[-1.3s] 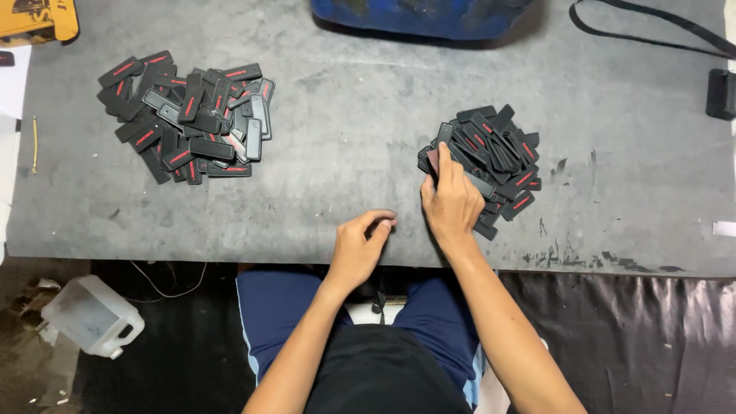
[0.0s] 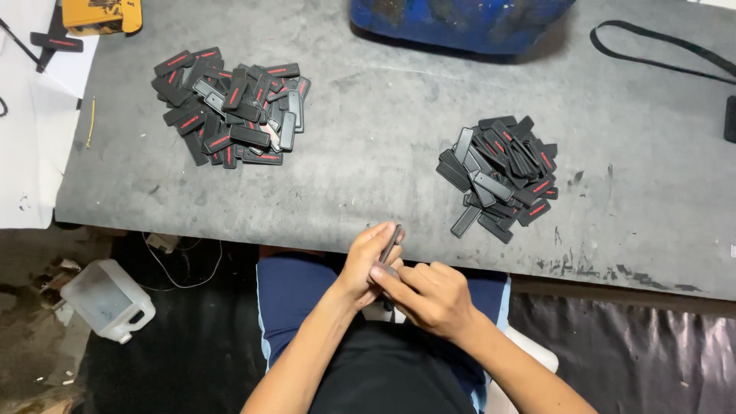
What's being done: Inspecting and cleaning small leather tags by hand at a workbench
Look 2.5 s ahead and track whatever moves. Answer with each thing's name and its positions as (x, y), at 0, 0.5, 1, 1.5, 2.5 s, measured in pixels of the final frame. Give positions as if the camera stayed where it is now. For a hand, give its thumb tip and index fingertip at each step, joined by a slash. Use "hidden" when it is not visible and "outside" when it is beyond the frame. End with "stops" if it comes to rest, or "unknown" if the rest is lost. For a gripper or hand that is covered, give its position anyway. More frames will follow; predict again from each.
black leather tag: (391, 243) (392, 256) (392, 259) (392, 260) (395, 269)
small pinkish-brown abrasive piece: (386, 270) (390, 253) (387, 261) (395, 249) (410, 239)
left hand: (394, 223)/(398, 241) (399, 229)/(408, 244) (400, 231)/(408, 247) (400, 230)/(407, 249) (405, 233)/(409, 253)
right hand: (390, 289)/(377, 273) (400, 276)/(391, 257) (399, 282)/(387, 263) (406, 271)/(395, 250) (422, 257)/(415, 234)

